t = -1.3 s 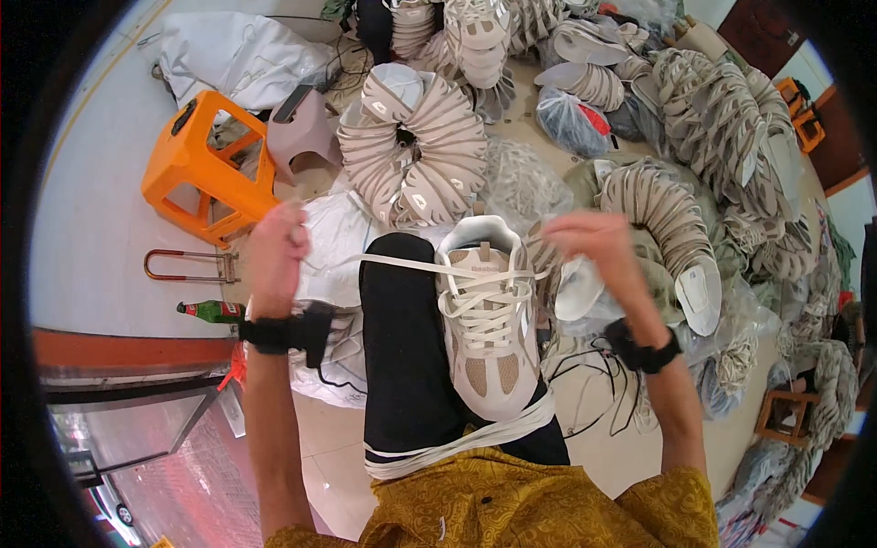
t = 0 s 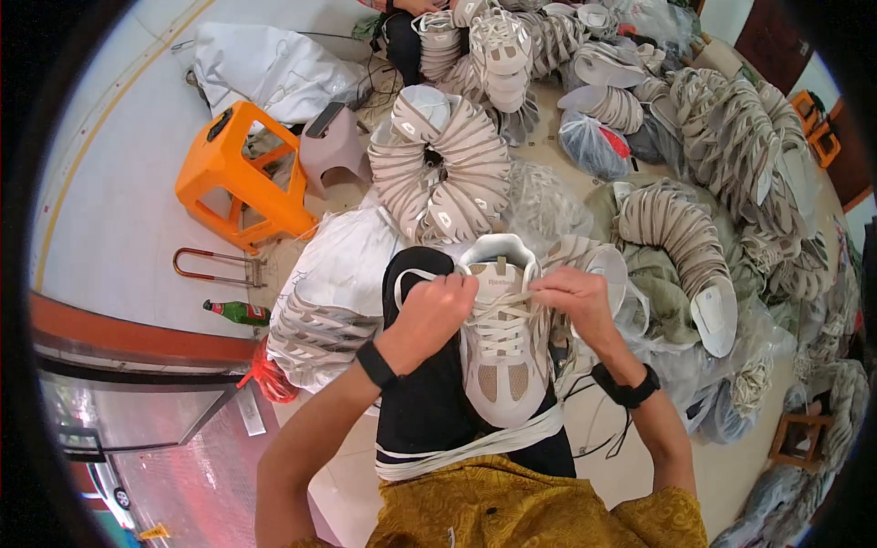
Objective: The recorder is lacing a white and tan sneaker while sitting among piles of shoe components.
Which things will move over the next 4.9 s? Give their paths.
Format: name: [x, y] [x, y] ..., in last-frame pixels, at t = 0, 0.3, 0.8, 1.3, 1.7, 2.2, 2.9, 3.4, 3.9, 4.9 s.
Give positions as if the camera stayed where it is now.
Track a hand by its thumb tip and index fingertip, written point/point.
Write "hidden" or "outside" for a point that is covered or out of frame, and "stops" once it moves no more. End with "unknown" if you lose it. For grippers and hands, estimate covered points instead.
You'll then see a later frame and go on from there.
unlaced tan shoe upper with white insole: [606, 274] [606, 274] [606, 274] [606, 274] [606, 274] [606, 274] [606, 274] [606, 274] [606, 274] [619, 310]
left hand: [459, 296]/[463, 290] [462, 292]/[465, 284] [460, 290]/[471, 280] [458, 298]/[459, 301] [502, 256]/[492, 262] [529, 152]/[529, 165] [518, 282]/[512, 285] [514, 287]/[511, 290] [379, 176]/[377, 170] [515, 247]/[492, 243]
right hand: [541, 297]/[536, 290] [574, 297]/[570, 285] [594, 302]/[593, 299] [574, 305]/[575, 296] [588, 287]/[586, 280] [561, 288]/[561, 280] [534, 296]/[538, 293] [533, 289]/[528, 272] [571, 281]/[554, 252] [647, 270]/[646, 271]

